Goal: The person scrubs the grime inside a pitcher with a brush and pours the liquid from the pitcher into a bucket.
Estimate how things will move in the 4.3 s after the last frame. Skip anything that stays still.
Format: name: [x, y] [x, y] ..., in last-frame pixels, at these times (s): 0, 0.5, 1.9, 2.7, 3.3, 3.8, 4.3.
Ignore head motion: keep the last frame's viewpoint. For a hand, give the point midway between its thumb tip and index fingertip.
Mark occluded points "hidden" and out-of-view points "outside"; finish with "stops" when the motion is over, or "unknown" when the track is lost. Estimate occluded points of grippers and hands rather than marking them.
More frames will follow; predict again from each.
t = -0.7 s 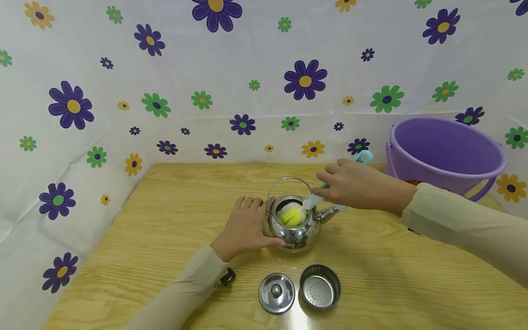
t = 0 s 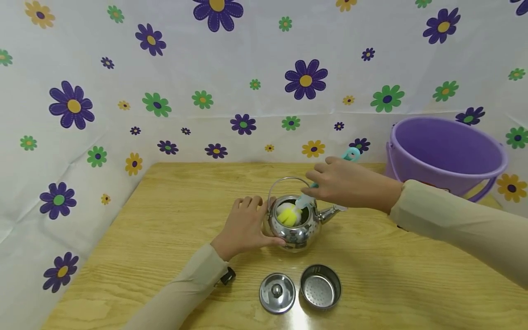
yellow sponge brush with teal handle: [312, 192] [315, 193] [318, 193] [316, 193] [309, 193] [302, 197] [304, 188]
left hand: [269, 218] [270, 217] [263, 196] stops

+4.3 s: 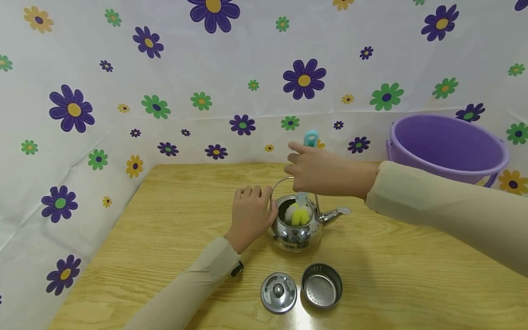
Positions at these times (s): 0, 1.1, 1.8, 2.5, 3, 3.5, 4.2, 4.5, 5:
yellow sponge brush with teal handle: [303, 188] [311, 200] [298, 191] [310, 188] [314, 196] stops
right hand: [297, 183] [306, 190] [293, 184] [301, 187] [305, 190] [309, 186] [310, 188] [307, 187] [311, 190]

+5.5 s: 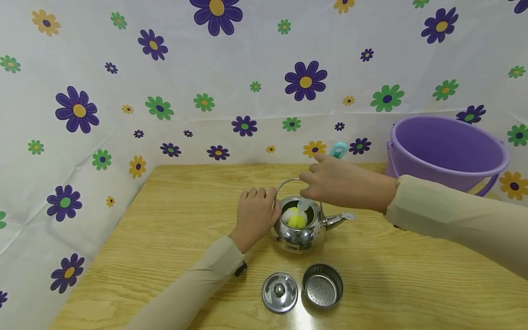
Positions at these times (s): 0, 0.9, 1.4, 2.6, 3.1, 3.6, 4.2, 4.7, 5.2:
yellow sponge brush with teal handle: [310, 194] [295, 199] [298, 189] [331, 212] [318, 207] [300, 191] [319, 191] [320, 193] [321, 195]
right hand: [304, 190] [292, 200] [284, 180] [321, 209] [311, 203] [292, 184] [313, 183] [310, 191] [313, 189]

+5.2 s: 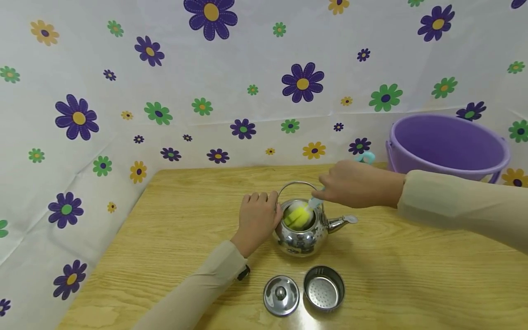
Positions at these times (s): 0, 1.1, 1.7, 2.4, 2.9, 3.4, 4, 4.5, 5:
right hand: [312, 191] [312, 193] [314, 201] [318, 197] [304, 202] [306, 192] [307, 199] [307, 193] [310, 197]

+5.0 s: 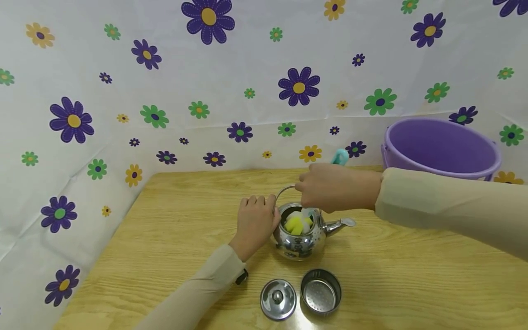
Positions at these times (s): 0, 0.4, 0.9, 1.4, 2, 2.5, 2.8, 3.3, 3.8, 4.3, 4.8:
yellow sponge brush with teal handle: [313, 200] [308, 213] [299, 207] [308, 196] [318, 205] [315, 212] [311, 201] [319, 199] [316, 202] [309, 204] [315, 199]
right hand: [307, 199] [300, 212] [291, 209] [302, 196] [308, 205] [308, 210] [305, 201] [309, 196] [304, 200] [304, 205] [310, 198]

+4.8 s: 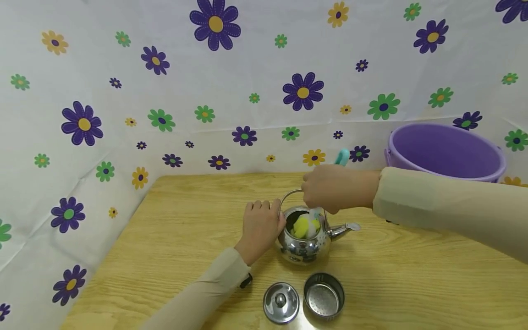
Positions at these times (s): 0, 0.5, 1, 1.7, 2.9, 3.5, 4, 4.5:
yellow sponge brush with teal handle: [319, 202] [320, 206] [324, 202] [332, 199] [343, 198] [348, 190] [339, 195] [323, 199]
right hand: [314, 201] [310, 204] [316, 198] [325, 195] [336, 193] [338, 187] [331, 191] [317, 198]

